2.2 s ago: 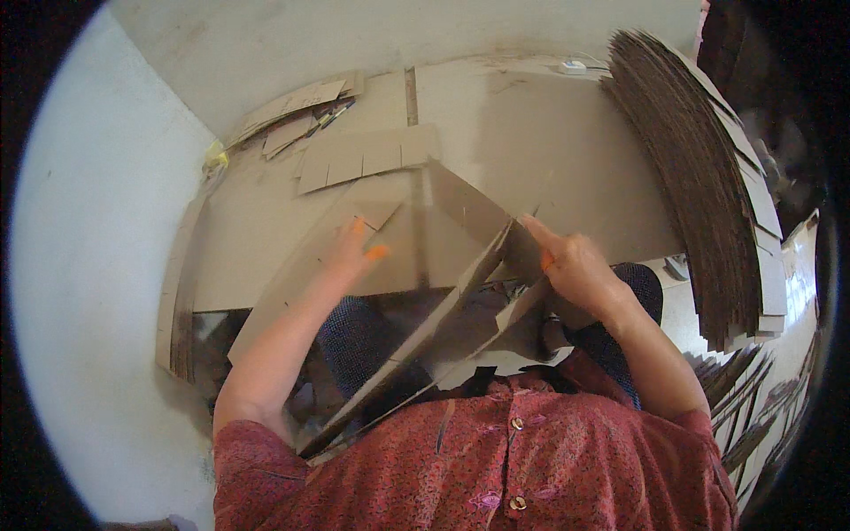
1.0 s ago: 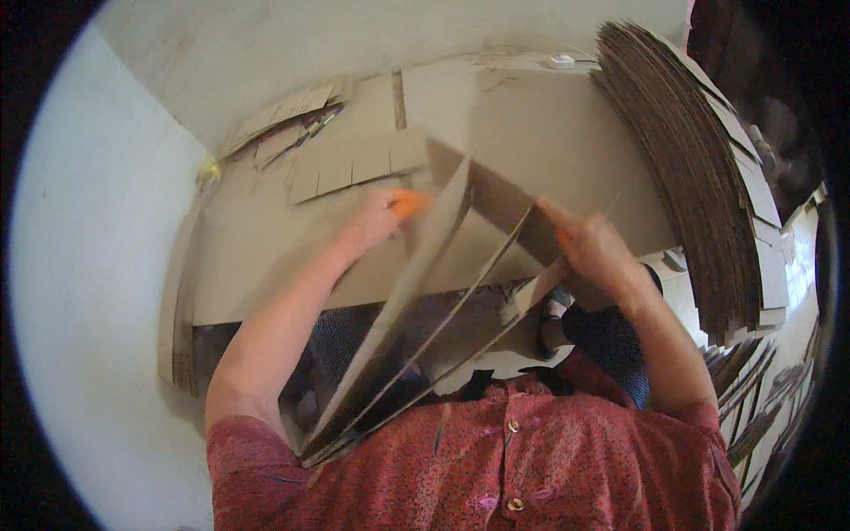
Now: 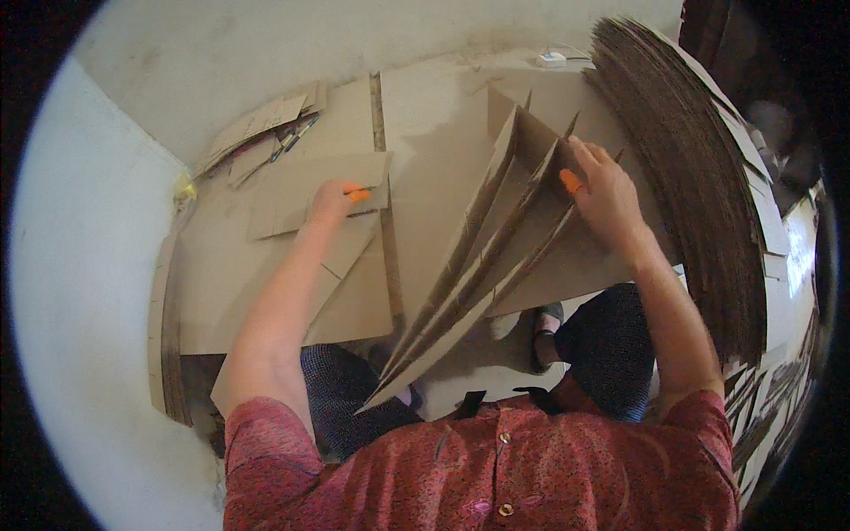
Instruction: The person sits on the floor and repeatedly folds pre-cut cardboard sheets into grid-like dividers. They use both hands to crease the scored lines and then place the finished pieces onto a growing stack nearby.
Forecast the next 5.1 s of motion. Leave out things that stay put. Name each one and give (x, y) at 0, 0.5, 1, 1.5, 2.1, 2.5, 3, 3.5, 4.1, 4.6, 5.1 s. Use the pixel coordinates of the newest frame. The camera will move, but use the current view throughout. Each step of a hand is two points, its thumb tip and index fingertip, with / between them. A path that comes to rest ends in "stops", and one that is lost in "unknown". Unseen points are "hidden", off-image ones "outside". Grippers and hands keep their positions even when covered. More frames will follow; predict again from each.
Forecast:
cardboard grid divider: (511, 232) (500, 290) (500, 250) (498, 247) (524, 247) (534, 239) (542, 237) (537, 265) (522, 256) (508, 238) (500, 226)
long slotted cardboard strip: (458, 252) (435, 257) (416, 261) (396, 254) (409, 256) (406, 258) (409, 257) (404, 259) (408, 259) (419, 258) (416, 248)
short slotted cardboard strip: (316, 194) (514, 178) (557, 174) (553, 216) (539, 207) (540, 205) (544, 208) (554, 228) (544, 226) (531, 202) (530, 189)
left hand: (359, 192)/(359, 185) (495, 269)/(498, 223) (397, 287)/(397, 275) (374, 277)/(373, 260) (525, 293)/(521, 260) (551, 292)/(538, 273) (559, 282)/(541, 262) (495, 254)/(485, 246) (449, 206)/(430, 201) (381, 203)/(368, 178) (350, 185)/(346, 185)
right hand: (572, 172)/(572, 140) (602, 199)/(586, 191) (650, 251)/(645, 238) (626, 272)/(621, 262) (614, 278)/(611, 267) (617, 276)/(616, 263) (617, 288)/(618, 271) (625, 301)/(618, 255) (625, 304)/(615, 259) (608, 256)/(591, 218) (605, 238)/(596, 203)

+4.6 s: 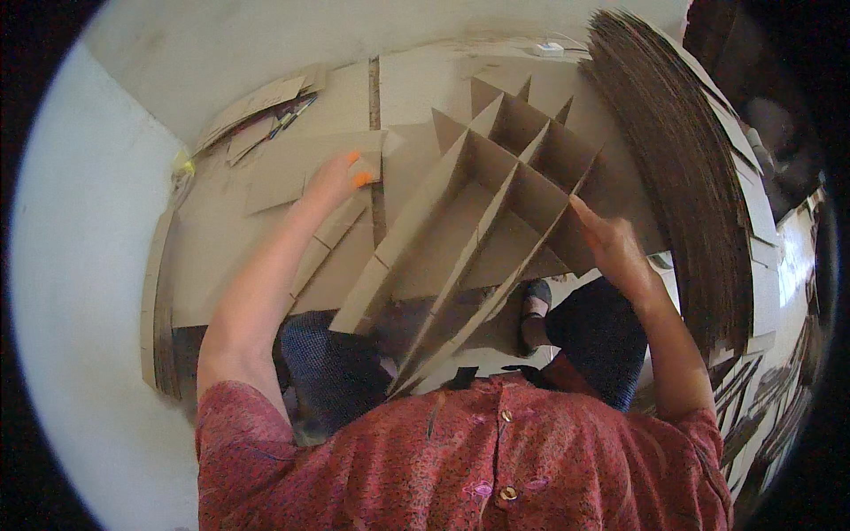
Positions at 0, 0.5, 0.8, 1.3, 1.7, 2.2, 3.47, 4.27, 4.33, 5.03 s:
cardboard grid divider: (491, 212) (484, 201) (478, 206) (478, 206) (478, 206) (478, 206) (507, 211) (513, 201) stops
short slotted cardboard strip: (312, 169) (312, 176) (304, 161) (279, 140) (483, 161) (473, 196) (480, 218) (491, 208) stops
left hand: (370, 178)/(359, 155) (342, 163)/(338, 162) (323, 167)/(313, 172) (301, 145)/(301, 136) (429, 174)/(411, 128) (387, 128)/(384, 118) (463, 279)/(446, 254) (449, 287)/(440, 273) (438, 272)/(425, 256) (434, 240)/(422, 231)
right hand: (591, 234)/(574, 196) (589, 217)/(580, 182) (581, 208)/(580, 170) (552, 207)/(543, 186) (598, 216)/(589, 204) (576, 285)/(571, 271) (573, 281)/(573, 278) (571, 275)/(580, 242) (574, 274)/(593, 216) (570, 267)/(550, 219)

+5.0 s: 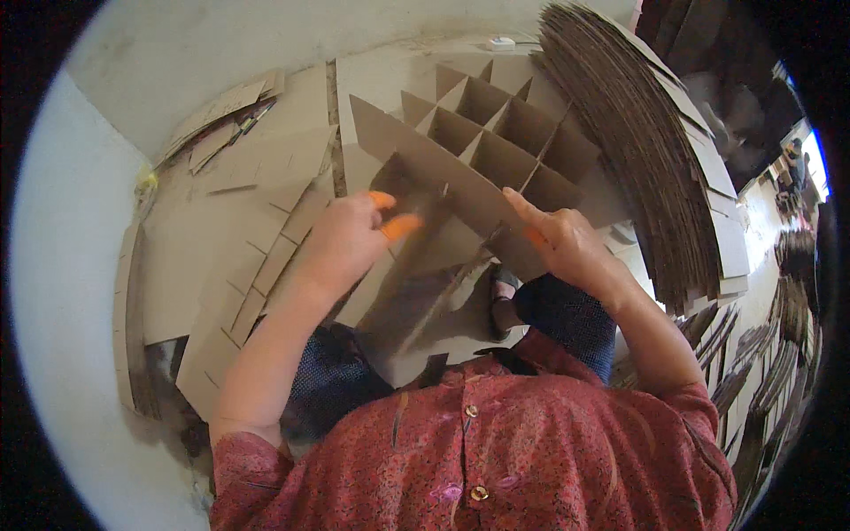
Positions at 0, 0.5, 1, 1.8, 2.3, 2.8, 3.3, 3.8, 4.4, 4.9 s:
cardboard grid divider: (471, 173) (468, 170) (466, 174) (457, 161) (457, 161) (457, 161) (459, 176) (451, 193) (434, 185) (418, 178)
short slotted cardboard strip: (485, 150) (490, 153) (503, 144) hidden hidden hidden hidden hidden hidden hidden
short slotted cardboard strip: (449, 182) (447, 188) (461, 184) (470, 170) (478, 158) (478, 158) (459, 179) (461, 189) (453, 185) (437, 175)
short slotted cardboard strip: (268, 163) (268, 163) (260, 162) (380, 185) (399, 186) (407, 217) (410, 226) (398, 228) (362, 230) (356, 230)
left hand: (400, 220)/(388, 214) (370, 192)/(358, 179) (306, 161)/(295, 166) (418, 244)/(430, 210) (320, 134)/(317, 122) (313, 174)/(311, 170) (420, 308)/(414, 301) (429, 294)/(423, 289) (316, 220)/(309, 214) (327, 265)/(302, 248)
right hand: (535, 235)/(511, 192) (535, 244)/(515, 199) (543, 228)/(518, 190) (501, 165)/(481, 168) (540, 265)/(534, 246) (524, 268)/(521, 265) (520, 265)/(517, 259) (509, 281)/(503, 266) (512, 275)/(485, 233) (503, 250)/(474, 211)

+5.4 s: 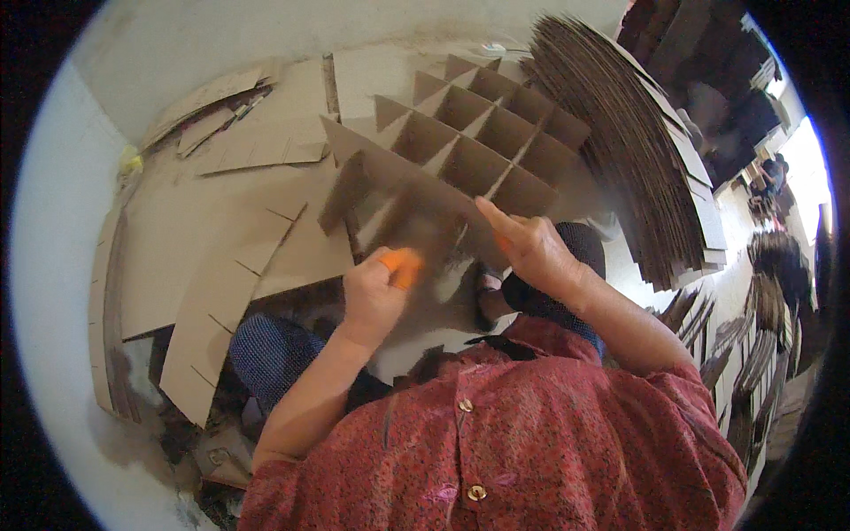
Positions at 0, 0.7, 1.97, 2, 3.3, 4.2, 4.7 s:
cardboard grid divider: (458, 153) (485, 150) (668, 120) (669, 122) (667, 109) hidden hidden
short slotted cardboard strip: (263, 146) (263, 146) (263, 146) (263, 146) (263, 146) (395, 145) (427, 187)
left hand: (413, 264)/(411, 254) (440, 263)/(433, 219) (418, 249)/(419, 236) (419, 249)/(419, 236) (359, 204)/(355, 185) (417, 221)/(429, 194) (262, 255)/(251, 252)
right hand: (505, 238)/(482, 199) (446, 231)/(478, 202) (667, 192)/(670, 164) (666, 194)/(669, 165) (562, 253)/(572, 212) (486, 240)/(471, 236) (496, 247)/(489, 244)

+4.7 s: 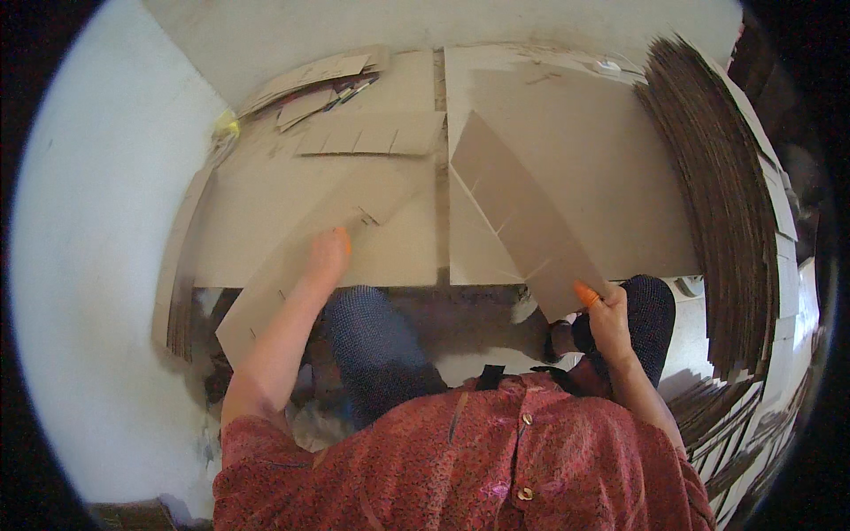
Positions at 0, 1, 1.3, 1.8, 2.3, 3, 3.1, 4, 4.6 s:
short slotted cardboard strip: (521, 219) (486, 225) (478, 221) (482, 216) (504, 221) (498, 225) (493, 222) (544, 197) (576, 148)
long slotted cardboard strip: (303, 259) (476, 356) (469, 351) (477, 368) (485, 371) (493, 379) (490, 377) (528, 335) (548, 275)
long slotted cardboard strip: hidden (304, 265) (303, 263) (422, 328) (439, 333) (439, 346) (436, 345) (480, 307) (529, 259)
long slotted cardboard strip: hidden hidden hidden (308, 252) (298, 260) (315, 260) (319, 264) (446, 277) (507, 231)
left hand: (347, 243)/(336, 237) (394, 236)/(379, 208) (363, 228)/(357, 221) (482, 276)/(470, 267) (346, 246)/(324, 226) (336, 208)/(334, 208) (348, 200)/(345, 198) (392, 205)/(384, 186) (392, 177)/(392, 154)
right hand: (577, 291)/(572, 285) (568, 278)/(579, 242) (536, 254)/(529, 234) (557, 268)/(552, 257) (561, 265)/(545, 212) (569, 279)/(552, 232) (572, 282)/(553, 234) (598, 236)/(581, 201) (621, 173)/(606, 147)

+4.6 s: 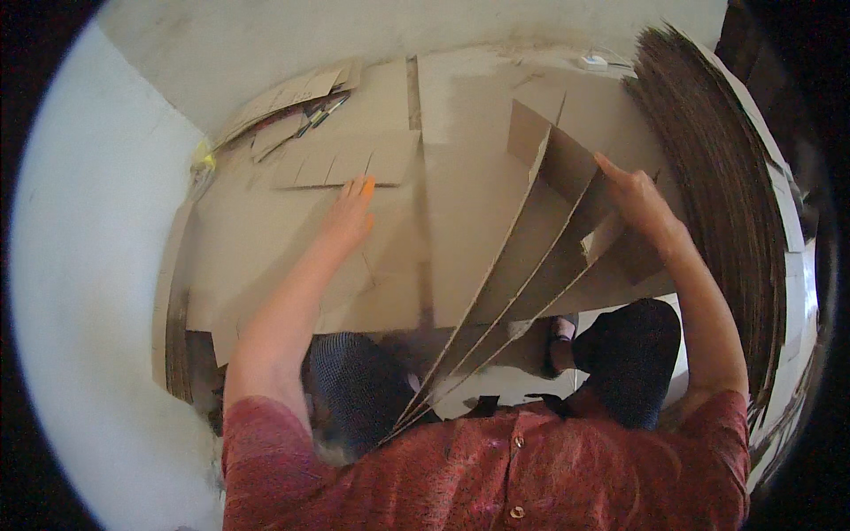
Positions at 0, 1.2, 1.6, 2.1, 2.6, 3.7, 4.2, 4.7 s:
short slotted cardboard strip: (564, 162) hidden hidden hidden (637, 189) (639, 198) (637, 197) (643, 204)
long slotted cardboard strip: (538, 312) (579, 308) (579, 308) (579, 308) (579, 308) (560, 328) (566, 345) (565, 334)
long slotted cardboard strip: (518, 292) (539, 278) (539, 278) (539, 278) (539, 278) (561, 250) (542, 308) (554, 269)
long slotted cardboard strip: (491, 265) (503, 259) (476, 250) (468, 253) (455, 243) (481, 253) (463, 265) (488, 259)
short slotted cardboard strip: (343, 161) (623, 131) (639, 179) (632, 194) (627, 209) (612, 219) (617, 227) (618, 223)
left hand: (368, 208)/(366, 182) (513, 240)/(515, 215) (443, 257)/(445, 244) (439, 252)/(442, 238) (423, 238)/(421, 232) (576, 294)/(579, 276) (577, 263)/(570, 234) (598, 302)/(586, 289)
right hand: (616, 186)/(598, 158) (707, 229)/(700, 200) (700, 267)/(695, 253) (694, 256)/(689, 242) (686, 281)/(685, 266) (658, 285)/(661, 274) stops

